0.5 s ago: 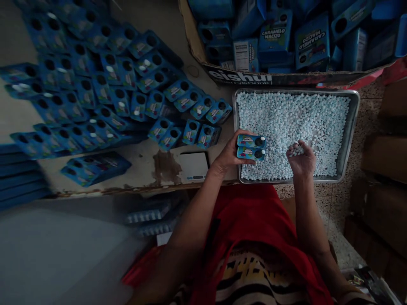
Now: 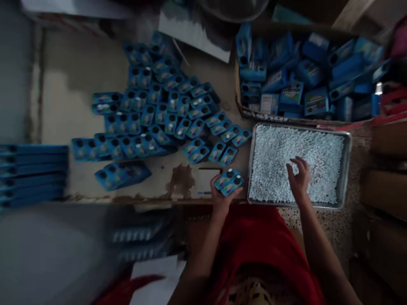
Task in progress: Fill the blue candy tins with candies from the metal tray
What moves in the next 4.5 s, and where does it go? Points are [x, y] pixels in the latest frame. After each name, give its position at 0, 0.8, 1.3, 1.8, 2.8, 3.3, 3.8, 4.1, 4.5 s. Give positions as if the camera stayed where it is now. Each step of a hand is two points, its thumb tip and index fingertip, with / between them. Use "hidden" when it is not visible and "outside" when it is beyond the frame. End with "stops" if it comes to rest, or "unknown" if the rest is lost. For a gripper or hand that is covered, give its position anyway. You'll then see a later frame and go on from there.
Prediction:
blue candy tin: hidden [291, 94] [286, 104] [280, 148] [267, 193] [261, 173] [280, 173] [291, 176] [280, 168]
blue candy tin: hidden [320, 99] [310, 159] [311, 167] [277, 186] [264, 161] [284, 165] [295, 168] [282, 160]
left hand: [241, 187]/[222, 177] [296, 100]/[284, 92] [286, 116]/[286, 98] [284, 149]/[277, 137] [277, 194]/[275, 178] [268, 176]/[263, 160] [287, 181]/[284, 154] [296, 186]/[294, 159] [283, 176]/[280, 157]
right hand: [289, 164]/[290, 161] [327, 99]/[334, 98] [319, 159]/[327, 147] [310, 168]/[311, 149] [287, 172]/[282, 172] [279, 160]/[276, 156] [296, 173]/[296, 163] [306, 171]/[300, 164] [312, 170]/[300, 163]

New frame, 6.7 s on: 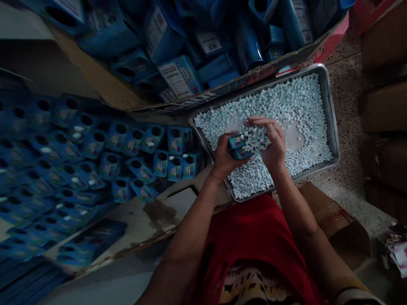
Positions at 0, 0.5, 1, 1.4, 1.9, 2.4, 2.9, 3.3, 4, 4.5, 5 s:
blue candy tin: hidden [242, 156] [257, 146] [248, 153] [236, 161] [243, 160] [230, 164] [242, 163] [232, 170] [231, 159] [233, 163]
blue candy tin: hidden [235, 146] [247, 138] [240, 143] [231, 151] [237, 150] [221, 154] [237, 152] [228, 156] [225, 146] [129, 118]
handful of pale blue candies: [256, 138] [267, 142] [275, 144] [280, 146] [248, 143] [258, 145] [266, 147] [272, 148] [282, 153] [279, 151] [269, 140]
right hand: [268, 124]/[252, 125] [273, 165]/[265, 144] [277, 143]/[271, 134] [289, 133]/[283, 137] [252, 129]/[240, 139] [254, 167]/[247, 146] [245, 135]/[249, 127] [281, 134]/[270, 141] [294, 134]/[282, 141] [292, 128]/[283, 146] [267, 124]/[270, 130]

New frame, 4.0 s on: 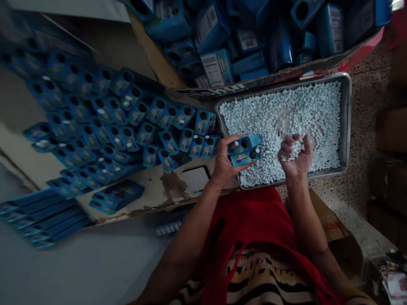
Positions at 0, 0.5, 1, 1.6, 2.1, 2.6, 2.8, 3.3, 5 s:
blue candy tin: [245, 158] [246, 148] [246, 152] outside [101, 36] hidden hidden hidden hidden
blue candy tin: [244, 144] [242, 135] [175, 96] outside [88, 18] hidden hidden hidden hidden
blue candy tin: hidden outside outside outside outside outside outside [127, 18] [251, 127]
blue candy tin: hidden hidden hidden outside outside [169, 13] [175, 20] [194, 58] [257, 112]
handful of pale blue candies: [293, 150] [292, 146] [282, 137] [291, 146] hidden hidden hidden hidden hidden
left hand: [257, 163]/[240, 139] [249, 155]/[242, 129] [241, 153]/[251, 140] [42, 37]/outside [119, 48]/[88, 17] outside outside outside [263, 131]/[263, 112]
right hand: [306, 134]/[294, 139] [308, 126]/[296, 142] [283, 122]/[285, 129] [295, 134]/[294, 140] [271, 126]/[275, 133] unknown

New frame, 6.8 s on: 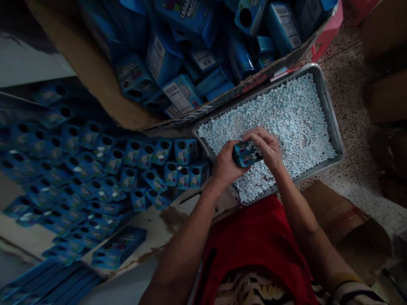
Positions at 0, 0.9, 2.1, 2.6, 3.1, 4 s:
blue candy tin: [250, 158] [259, 138] [246, 153] [244, 165] [247, 165] [252, 165]
blue candy tin: [245, 148] [259, 126] [243, 143] [235, 159] [239, 158] [248, 156]
left hand: [249, 163]/[243, 145] [265, 150]/[260, 122] [248, 161]/[243, 142] [251, 167]/[230, 155] unknown
right hand: [252, 135]/[244, 143] [284, 129]/[283, 118] [258, 146]/[242, 137] [282, 148]/[280, 136] [271, 141]/[267, 134] [266, 129]/[257, 136]

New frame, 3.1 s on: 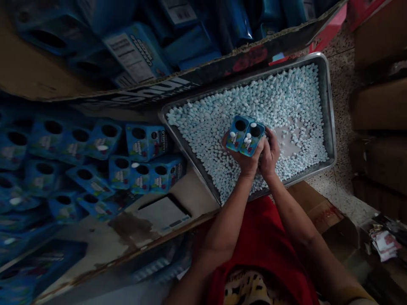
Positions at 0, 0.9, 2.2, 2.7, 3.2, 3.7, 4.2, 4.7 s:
blue candy tin: [233, 164] [239, 163] [233, 161] [237, 158] [225, 162] [236, 164] [229, 174] [228, 183]
blue candy tin: [224, 157] [235, 155] [227, 147] [230, 149] [219, 150] [233, 153] [226, 165] [221, 176]
handful of pale blue candies: hidden [249, 146] [276, 140] [247, 149] hidden hidden hidden hidden
right hand: [263, 140]/[260, 130] [264, 124]/[251, 132] [273, 122]/[270, 129] [249, 126]/[245, 141] [260, 176]/[235, 162] [272, 158]/[272, 154] [248, 162]/[252, 140] [263, 141]/[263, 148]

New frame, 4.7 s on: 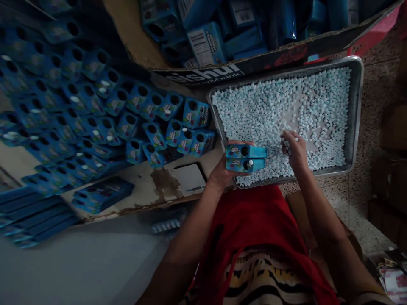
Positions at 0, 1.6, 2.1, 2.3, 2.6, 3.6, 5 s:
blue candy tin: [244, 165] [156, 184] [125, 180] stops
blue candy tin: [244, 152] [100, 201] hidden hidden hidden hidden hidden
blue candy tin: hidden hidden hidden outside outside [240, 134] [266, 159]
blue candy tin: hidden hidden outside outside outside [283, 143] [272, 176]
left hand: [251, 176]/[245, 149] [137, 197]/[118, 191] [56, 165]/outside [213, 14]/outside outside [227, 129]/[227, 127] [266, 181]/[261, 155]
right hand: [284, 131]/[282, 139] [283, 152]/[289, 147] [271, 38]/[275, 53] unknown

